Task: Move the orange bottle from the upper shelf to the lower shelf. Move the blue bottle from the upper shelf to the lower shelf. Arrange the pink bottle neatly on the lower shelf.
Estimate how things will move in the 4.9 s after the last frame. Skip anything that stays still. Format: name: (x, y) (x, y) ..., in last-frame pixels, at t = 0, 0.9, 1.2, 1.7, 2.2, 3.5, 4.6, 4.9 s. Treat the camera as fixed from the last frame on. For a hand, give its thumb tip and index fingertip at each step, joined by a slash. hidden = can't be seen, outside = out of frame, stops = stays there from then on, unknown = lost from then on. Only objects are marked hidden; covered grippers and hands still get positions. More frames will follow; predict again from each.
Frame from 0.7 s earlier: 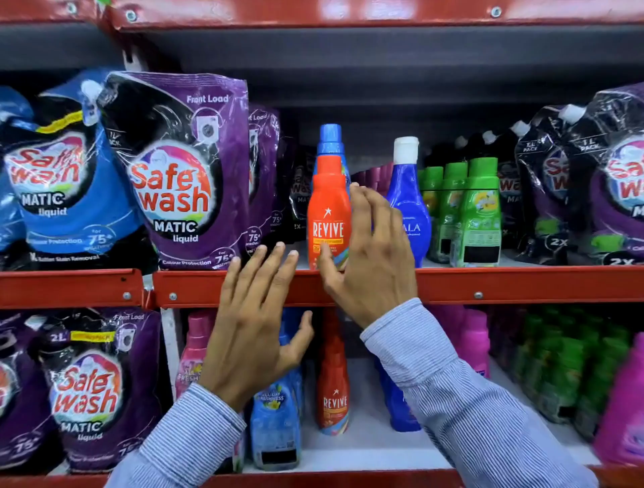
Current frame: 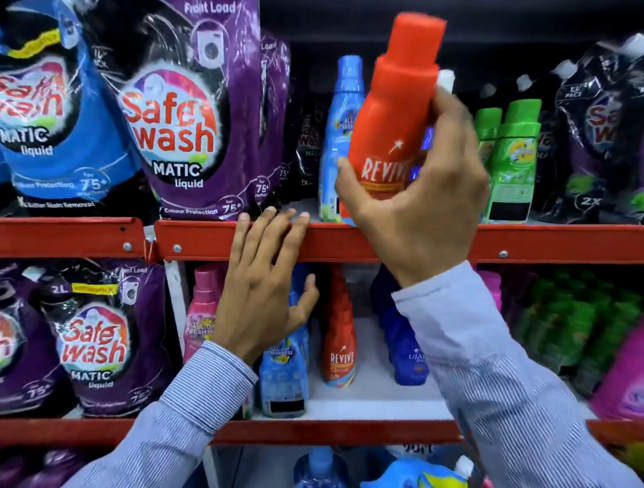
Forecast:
orange Revive bottle: (394, 119) (347, 365) (346, 373) stops
blue Ujala bottle: (430, 136) (430, 136) (430, 136) (430, 136) (427, 151) (430, 363) (428, 369) (428, 369)
pink Vanish bottle: (626, 377) (626, 377) (626, 377) (626, 377) (626, 377) (626, 377) outside (643, 358)
left hand: (309, 272)/(298, 213) (307, 267)/(296, 214) (309, 268)/(296, 214) (348, 269)/(331, 212) (386, 262)/(370, 207) (389, 258)/(371, 210) (501, 483)/(485, 421) (493, 482)/(476, 422)
right hand: (348, 150)/(429, 89) (326, 386)/(361, 350) (325, 389)/(362, 349) (398, 264)/(439, 206) (392, 184)/(468, 114) (407, 384)/(440, 344) (608, 387)/outside (607, 386)/outside

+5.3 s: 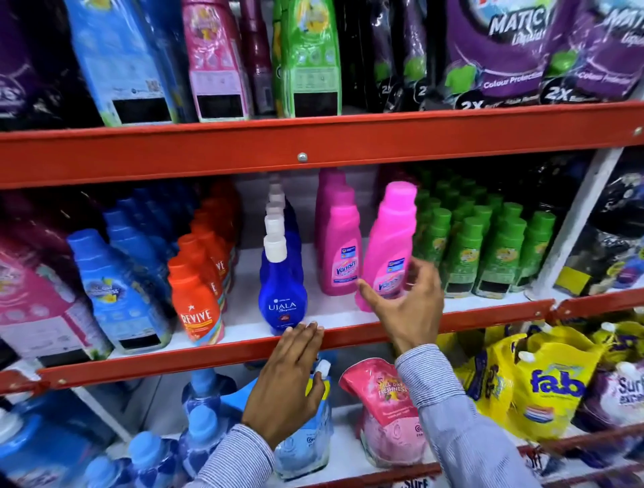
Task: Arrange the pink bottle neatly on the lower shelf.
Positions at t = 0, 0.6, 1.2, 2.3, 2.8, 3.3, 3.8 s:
blue Ujala bottle: (282, 289) (282, 289) (282, 289) (261, 285) stops
pink Vanish bottle: (388, 247) (355, 262) (347, 261) stops
left hand: (320, 380)/(320, 333) (324, 380)/(322, 329) (275, 336)/(257, 301) (166, 343)/(157, 317) (174, 336)/(170, 302) (175, 341)/(162, 305) (300, 339)/(297, 302)
right hand: (360, 283)/(405, 263) (332, 295)/(378, 275) (312, 318)/(307, 290) (239, 329)/(232, 306) (218, 329)/(204, 304) (232, 330)/(222, 307) (369, 302)/(370, 286)

